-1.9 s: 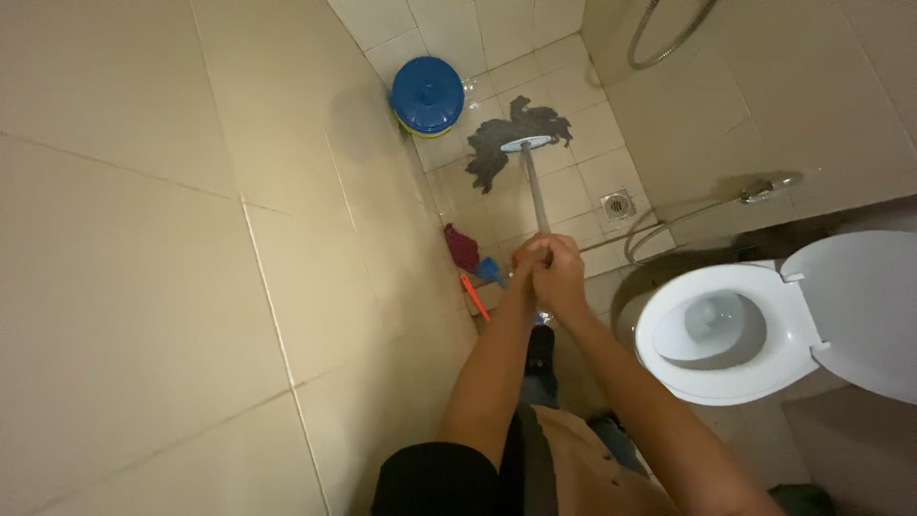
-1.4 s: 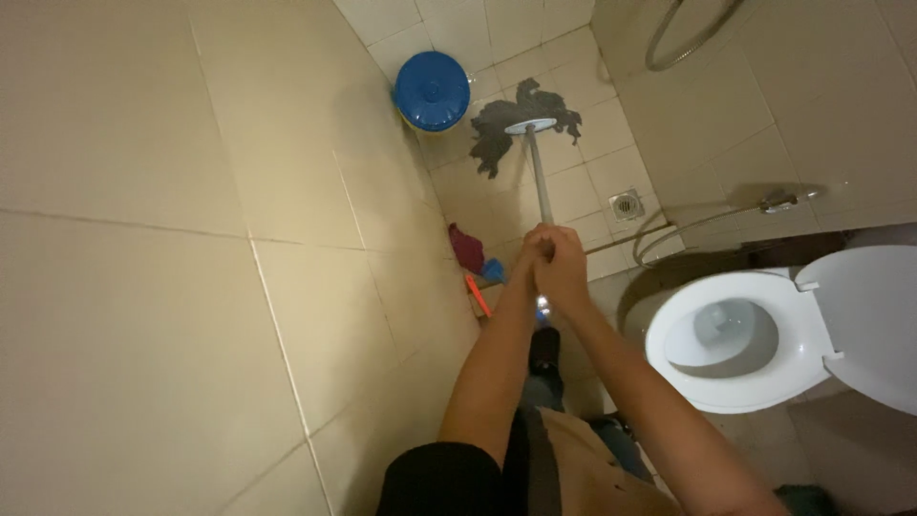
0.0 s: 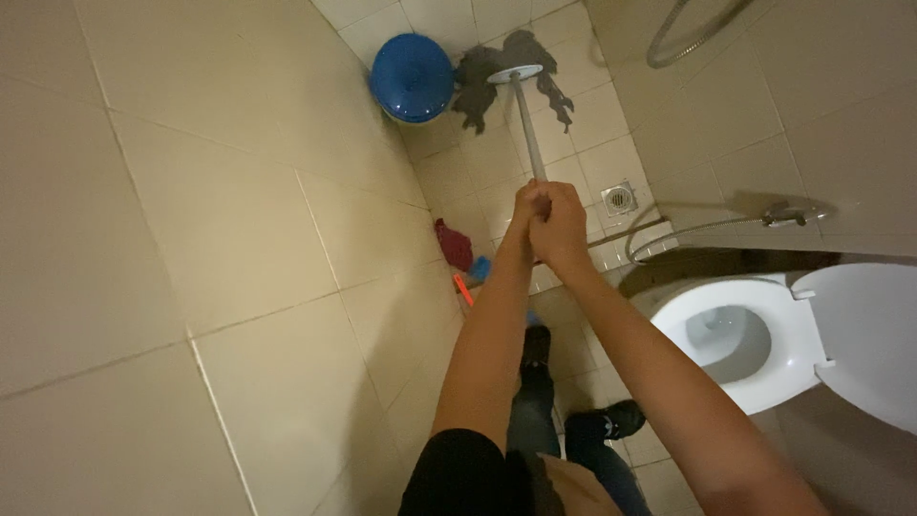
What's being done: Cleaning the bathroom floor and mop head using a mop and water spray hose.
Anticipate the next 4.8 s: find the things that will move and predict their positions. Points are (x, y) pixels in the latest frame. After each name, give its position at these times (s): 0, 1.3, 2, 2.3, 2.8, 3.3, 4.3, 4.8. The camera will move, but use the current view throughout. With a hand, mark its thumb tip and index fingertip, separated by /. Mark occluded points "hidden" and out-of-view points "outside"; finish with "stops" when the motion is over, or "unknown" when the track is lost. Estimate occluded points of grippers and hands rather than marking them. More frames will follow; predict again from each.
grey string mop: (516, 80) (522, 46) (526, 58) (530, 62) (528, 78) (525, 89) (536, 109) (541, 122)
left hand: (539, 178)/(547, 193) (561, 166)/(565, 178) (566, 178)/(579, 187) (572, 186)/(579, 185) (563, 183)/(571, 194) (562, 189)/(569, 196) (572, 212)/(578, 222) (576, 226)/(579, 233)
right hand: (538, 210)/(536, 190) (551, 178)/(556, 163) (576, 210)/(583, 202) (583, 208)/(576, 197) (572, 221)/(574, 203) (568, 228)/(571, 209) (580, 245)/(580, 229) (577, 258)/(578, 250)

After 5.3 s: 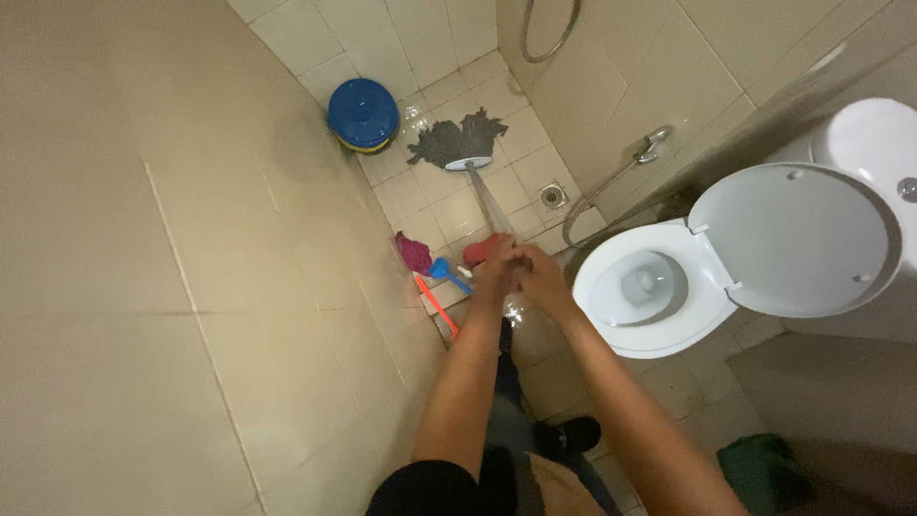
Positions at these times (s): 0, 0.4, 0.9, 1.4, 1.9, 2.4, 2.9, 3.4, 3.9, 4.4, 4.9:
grey string mop: (470, 166) (470, 169) (480, 174) (480, 179) (492, 197) (499, 206) (506, 216) (513, 228) (520, 237) (525, 246) (522, 246)
left hand: (523, 237)/(528, 242) (524, 259)/(514, 225) (532, 253)/(528, 227) (546, 262)/(542, 238) (558, 271)/(548, 254) (571, 283)/(556, 258) (571, 283)/(556, 261) (575, 290)/(563, 268) (576, 294)/(568, 275) (579, 298)/(574, 279) (573, 298)/(558, 273)
right hand: (518, 272)/(507, 259) (516, 269)/(511, 241) (504, 255)/(515, 253) (517, 260)/(527, 264) (526, 282)/(536, 282) (534, 291)/(544, 288) (537, 296)/(548, 291) (544, 306)/(553, 300) (548, 311)/(558, 307) stops

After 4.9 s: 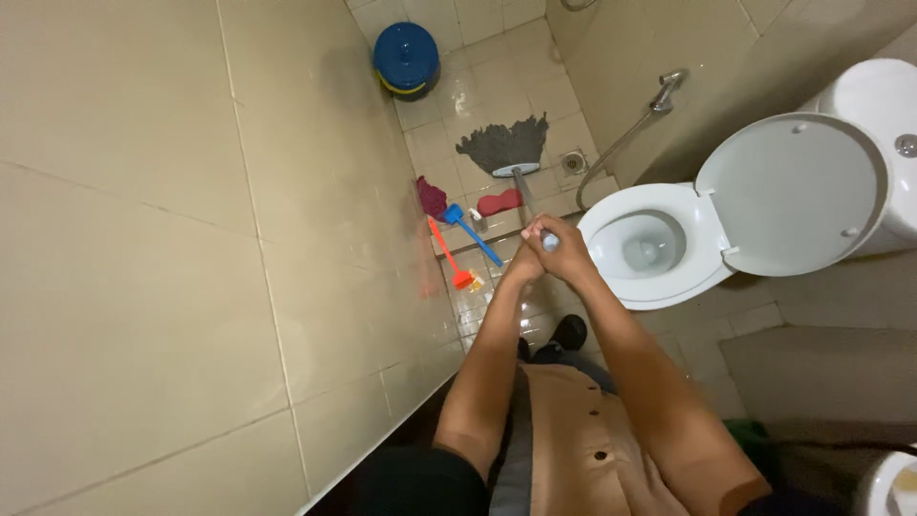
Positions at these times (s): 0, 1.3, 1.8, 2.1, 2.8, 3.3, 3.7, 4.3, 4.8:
grey string mop: (516, 172) (528, 187) (537, 182) (536, 187) (541, 181) (539, 174) (538, 166) (541, 161) (541, 154)
left hand: (559, 235)/(550, 212) (542, 239)/(552, 245) (542, 249)/(554, 247) (548, 243)/(566, 242) (549, 240)/(552, 240) (545, 230)/(552, 230) (543, 226)/(549, 225) (547, 217)/(552, 213) (547, 207)/(556, 202)
right hand: (525, 233)/(536, 233) (542, 270)/(545, 256) (543, 275)/(545, 262) (538, 268)/(540, 253) (537, 259)/(545, 253) (537, 249)/(548, 249) (537, 244)/(548, 242) (537, 230)/(548, 229) (538, 220)/(548, 219)

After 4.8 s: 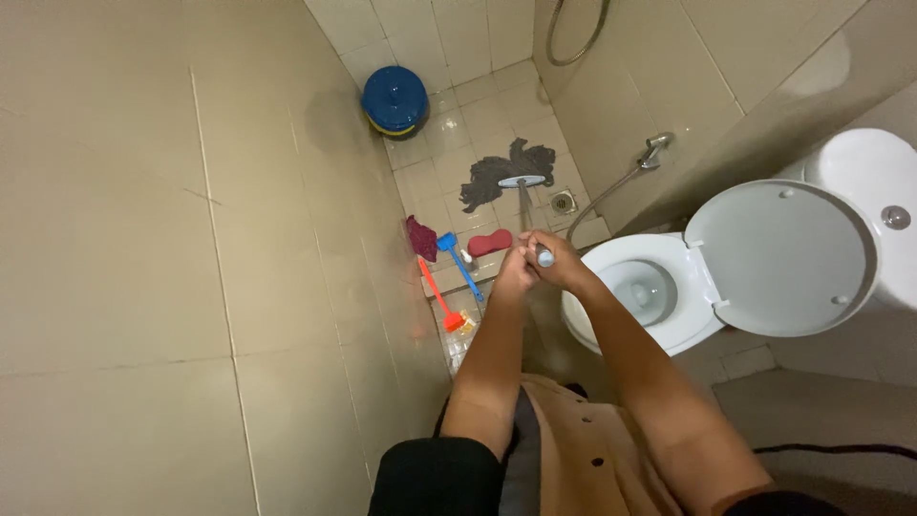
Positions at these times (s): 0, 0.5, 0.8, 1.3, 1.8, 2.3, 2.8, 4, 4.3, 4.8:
grey string mop: (521, 185) (519, 175) (517, 167) (517, 160) (519, 150) (517, 141) (520, 136) (520, 112) (521, 99) (519, 93)
left hand: (529, 235)/(538, 231) (525, 228)/(537, 228) (522, 221)/(531, 224) (525, 218)/(534, 220) (523, 213)/(532, 211) (519, 213)/(524, 215) (520, 207)/(527, 211) (521, 188)/(527, 193) (523, 172)/(533, 178) (518, 173)/(527, 174)
right hand: (519, 250)/(530, 249) (517, 243)/(528, 244) (513, 236)/(525, 238) (511, 234)/(521, 230) (511, 230)/(514, 217) (512, 224)/(517, 216) (512, 219)/(515, 206) (509, 194)/(511, 176) (513, 184)/(519, 178) (509, 178)/(520, 178)

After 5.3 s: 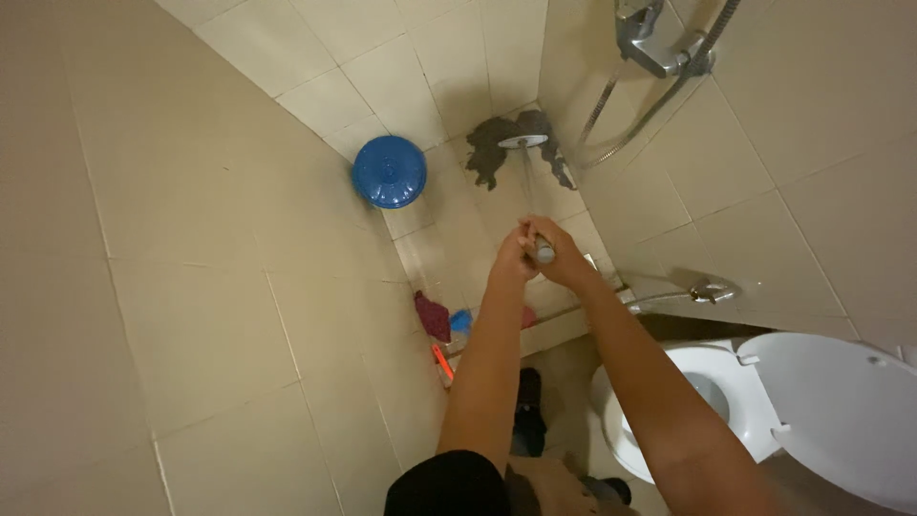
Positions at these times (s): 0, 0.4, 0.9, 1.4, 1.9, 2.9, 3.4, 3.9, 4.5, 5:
grey string mop: (523, 145) (522, 144) (518, 138) (534, 158) (544, 178) (551, 197) (557, 207) (560, 219) (562, 238) (573, 249)
left hand: (529, 221)/(541, 224) (525, 213)/(537, 217) (533, 226)/(545, 231) (555, 241)/(569, 252) (568, 260)/(582, 268) (580, 281)/(592, 288) (586, 288)/(597, 294) (589, 297)/(599, 303) (585, 310)/(596, 315) (587, 325)/(597, 329)
right hand: (518, 242)/(529, 239) (512, 231)/(522, 228) (526, 245)/(533, 239) (555, 272)/(560, 263) (573, 293)/(577, 279) (580, 308)/(585, 301) (586, 319)/(592, 317) (590, 334)/(598, 329) (591, 353)/(599, 352) (592, 373)/(602, 374)

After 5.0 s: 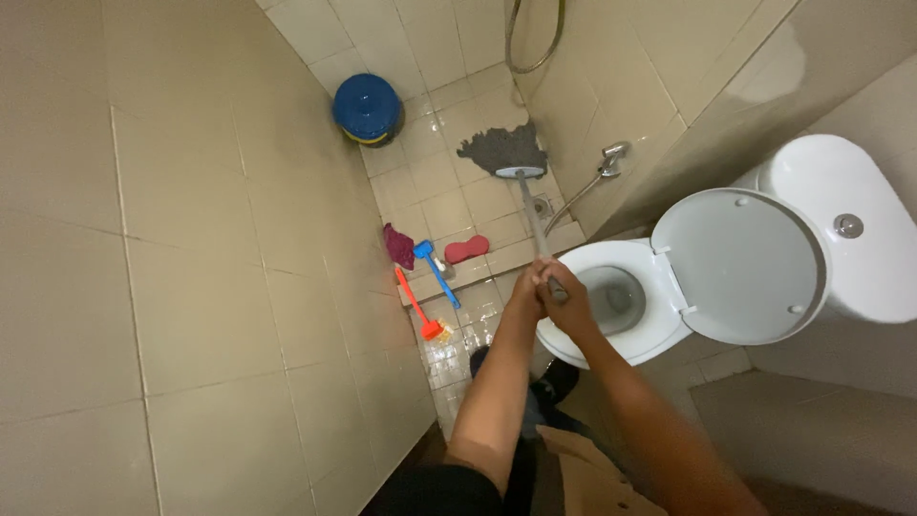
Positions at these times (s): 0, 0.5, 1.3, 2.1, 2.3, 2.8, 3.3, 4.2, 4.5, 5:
grey string mop: (520, 175) (523, 207) (517, 253) (511, 240) (507, 224) (494, 196) (500, 198) (502, 190) (488, 194) (482, 200)
chrome spray nozzle with hose: (612, 159) (612, 159) (612, 159) (612, 159) (612, 159) (612, 159) (612, 159) (578, 165) (555, 152) (513, 183)
left hand: (541, 256)/(551, 259) (541, 278)/(548, 277) (555, 310)/(556, 294) (552, 240)/(559, 237) (546, 213)/(553, 215) (536, 195)/(528, 182) (548, 174)/(545, 180) (548, 179)/(548, 176) (536, 193)/(529, 186) (508, 214)/(514, 200)
right hand: (534, 277)/(543, 280) (533, 304)/(544, 302) (525, 328)/(536, 320) (515, 254)/(533, 259) (512, 226)/(529, 231) (500, 181)/(517, 179) (549, 187)/(550, 166) (572, 191)/(573, 181) (542, 179)/(543, 171) (493, 220)/(493, 195)

